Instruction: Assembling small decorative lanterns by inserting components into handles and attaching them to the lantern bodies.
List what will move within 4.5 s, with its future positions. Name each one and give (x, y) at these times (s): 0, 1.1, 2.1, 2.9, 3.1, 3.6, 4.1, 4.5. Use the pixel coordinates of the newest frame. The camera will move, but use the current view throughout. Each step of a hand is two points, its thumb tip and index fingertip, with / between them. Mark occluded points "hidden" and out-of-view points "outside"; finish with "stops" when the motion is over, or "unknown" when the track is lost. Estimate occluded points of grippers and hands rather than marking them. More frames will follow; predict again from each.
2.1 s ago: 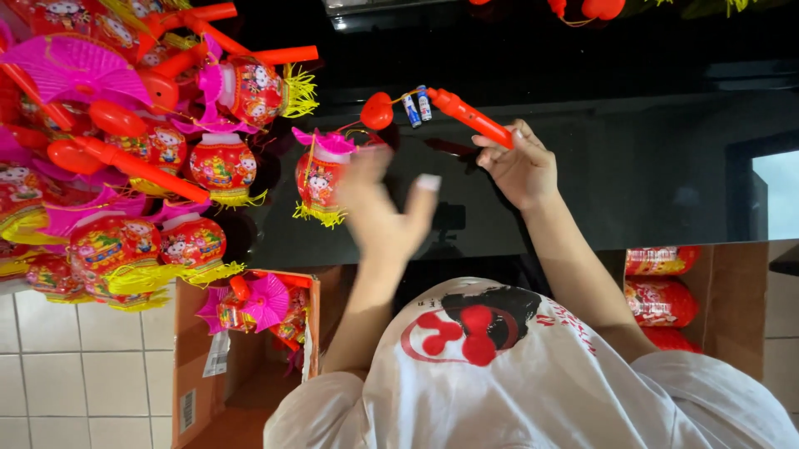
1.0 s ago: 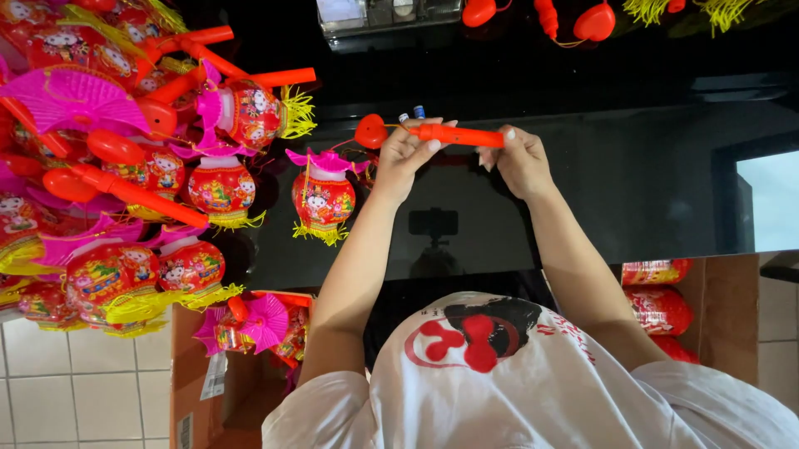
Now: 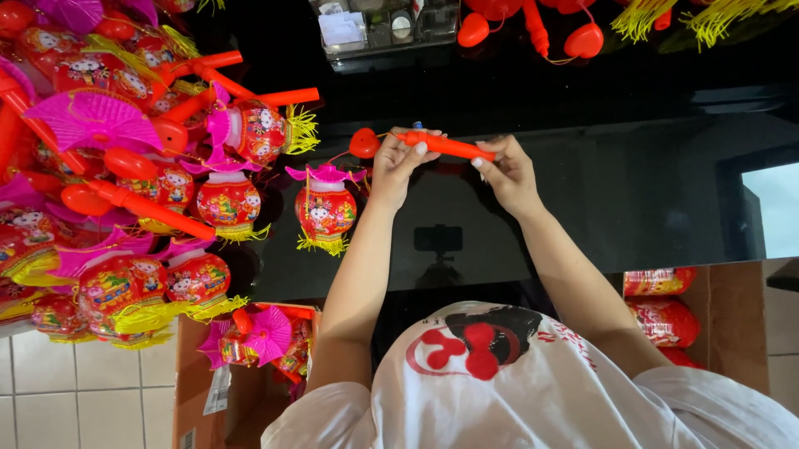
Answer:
red plastic tube handle: (451, 147) (442, 152) (444, 153) (391, 155) (384, 163) (392, 168) stops
blue and white battery: (417, 125) (417, 125) (417, 125) (417, 125) (417, 125) (432, 141) (390, 150) hidden
left hand: (424, 145)/(422, 132) (415, 143)/(413, 132) (417, 143)/(414, 134) (368, 134)/(385, 131) (356, 135)/(374, 132) (372, 144)/(387, 138) stops
right hand: (477, 160)/(478, 144) (476, 162)/(468, 142) (466, 167)/(463, 151) (407, 181)/(414, 170) (426, 156)/(423, 142) (434, 147)/(428, 129) (403, 146)/(406, 135) (402, 131)/(399, 119)

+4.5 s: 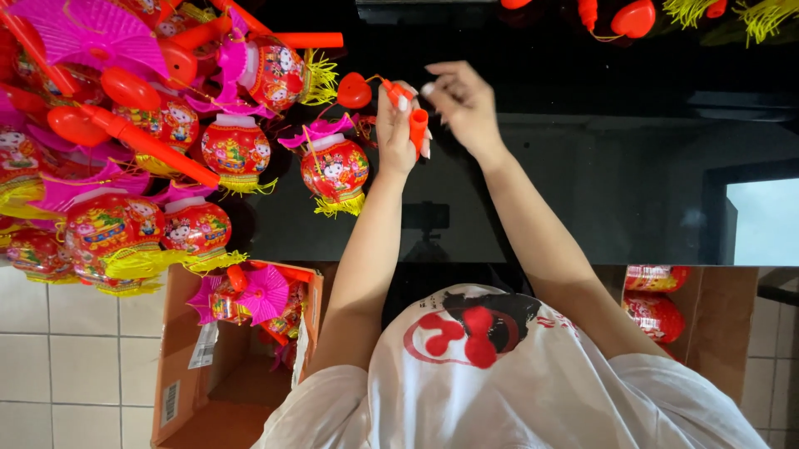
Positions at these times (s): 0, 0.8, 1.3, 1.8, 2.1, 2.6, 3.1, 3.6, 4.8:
red plastic tube handle: (418, 130) (417, 127) (427, 129) (430, 127) (429, 128) (426, 123) (485, 94) (482, 78) (473, 88)
blue and white battery: hidden (455, 107) (446, 115) (449, 92) (460, 85) hidden hidden hidden hidden
left hand: (402, 101)/(415, 97) (401, 102)/(411, 99) (419, 104)/(423, 105) (417, 102)/(422, 102) (416, 102)/(424, 99) (412, 102)/(419, 95) (450, 62)/(457, 54) (452, 59)/(452, 53) (453, 67)/(446, 62)
right hand: (429, 89)/(427, 75) (454, 101)/(460, 89) (427, 125)/(431, 120) (457, 90)/(471, 85) (468, 85)/(457, 41) (427, 131)/(425, 111) (489, 90)/(486, 72) (473, 84)/(474, 53) (464, 93)/(470, 75)

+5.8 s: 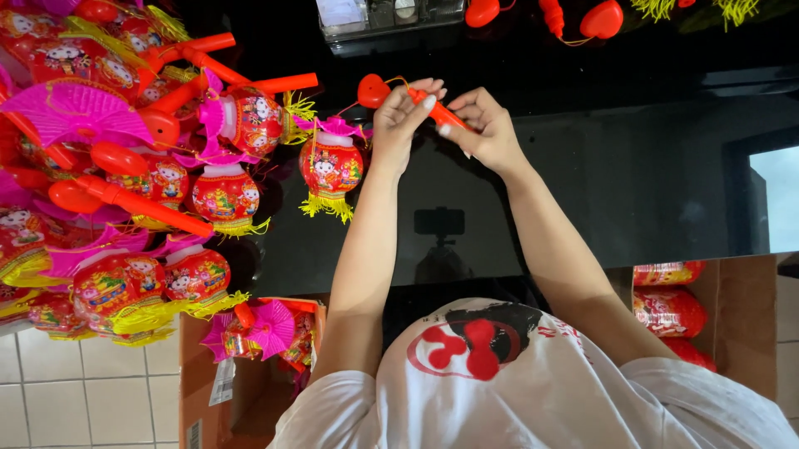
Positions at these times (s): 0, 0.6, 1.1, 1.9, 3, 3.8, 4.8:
red lantern with pink roof and yellow tassel: (331, 166) (331, 166) (331, 166) (331, 166) (331, 166) (331, 166) (400, 129)
red plastic tube handle: (444, 116) (447, 112) (446, 112) (459, 131) (446, 116) (447, 116) (478, 90)
left hand: (431, 102)/(430, 82) (431, 106)/(429, 79) (428, 103)/(423, 81) (437, 114)/(432, 89) (434, 102)/(432, 87) (437, 105)/(438, 90) (420, 145)/(355, 79)
right hand: (444, 126)/(452, 112) (444, 128)/(453, 117) (445, 125)/(442, 117) (463, 107)/(454, 137) (443, 127)/(436, 123) (443, 124)/(441, 135) (476, 106)/(478, 85)

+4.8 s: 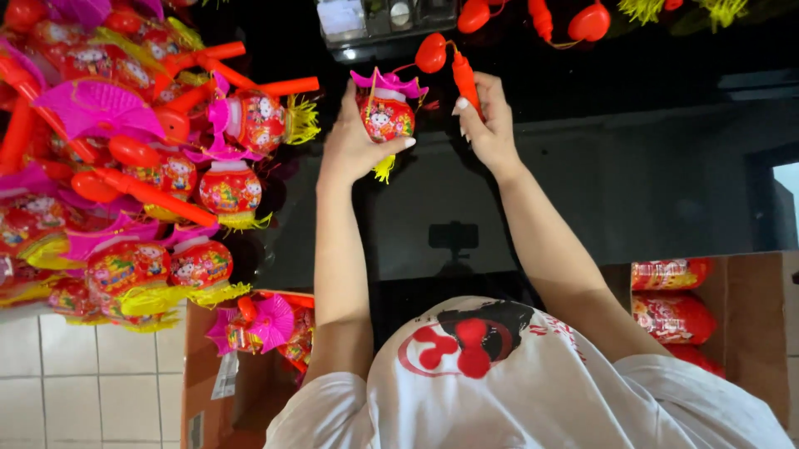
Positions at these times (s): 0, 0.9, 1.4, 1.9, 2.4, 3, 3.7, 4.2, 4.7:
red lantern with pink roof and yellow tassel: (387, 118) (401, 101) (398, 102) (397, 101) (404, 132) (398, 145) (403, 152) stops
red plastic tube handle: (466, 85) (475, 106) (459, 114) (459, 112) (475, 101) (482, 133) (476, 131) (468, 138) (462, 133)
left hand: (412, 139)/(352, 78) (424, 137)/(385, 85) (413, 137)/(390, 84) (410, 137)/(387, 85) (395, 164)/(412, 120) (398, 173)/(413, 124) (398, 180)/(413, 126) stops
right hand: (463, 99)/(466, 81) (484, 116)/(469, 109) (462, 114)/(449, 109) (463, 110)/(451, 105) (485, 100)/(462, 97) (495, 131)/(468, 127) (483, 114)/(458, 123) (478, 118)/(456, 125) (476, 119)/(453, 117)

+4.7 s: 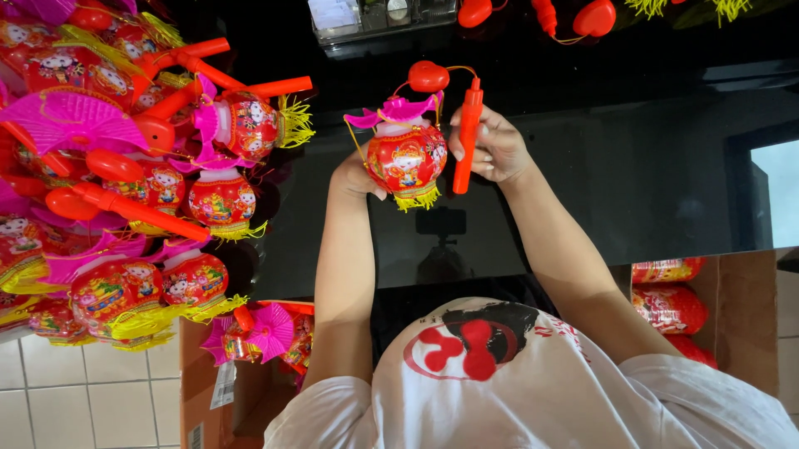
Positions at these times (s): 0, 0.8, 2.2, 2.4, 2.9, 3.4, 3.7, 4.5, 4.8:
red lantern with pink roof and yellow tassel: (404, 157) (408, 144) (408, 156) (406, 153) (407, 145) (443, 219) (444, 238) (418, 219) (406, 200)
red plastic tube handle: (467, 138) (484, 132) (477, 129) (476, 129) (472, 122) (511, 215) (498, 241) (490, 206) (491, 172)
left hand: (402, 192)/(414, 127) (413, 191)/(410, 134) (405, 204)/(418, 137) (403, 204)/(417, 135) (405, 197)/(416, 123) (423, 253)/(446, 199) (434, 262)/(452, 276) (410, 273)/(432, 217) (409, 248)/(417, 199)
right hand: (481, 124)/(456, 122) (498, 116)/(464, 120) (486, 125)/(464, 137) (486, 126)/(464, 136) (481, 119)/(465, 122) (510, 220)/(499, 192) (496, 259)/(491, 262) (503, 192)/(475, 193) (501, 154)/(471, 156)

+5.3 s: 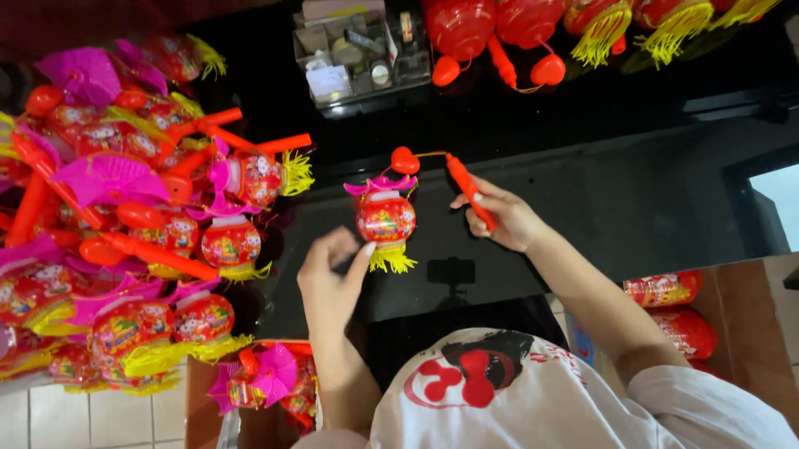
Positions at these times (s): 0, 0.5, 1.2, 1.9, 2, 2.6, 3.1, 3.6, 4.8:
red plastic tube handle: (471, 192) (462, 190) (450, 186) (459, 194) (456, 192) (445, 189) stops
left hand: (377, 253)/(350, 231) (461, 180)/(457, 157) (439, 182)/(445, 166) (437, 193)/(443, 174) (433, 189)/(440, 173) (418, 176)/(428, 164) (411, 175)/(423, 165) stops
right hand: (475, 196)/(461, 171) (472, 200)/(464, 178) (480, 189)/(481, 200) (483, 195)/(488, 212) (480, 199)/(484, 205) (466, 204)/(471, 199) (459, 209)/(471, 196) (463, 209)/(478, 207) (469, 199)/(474, 197)

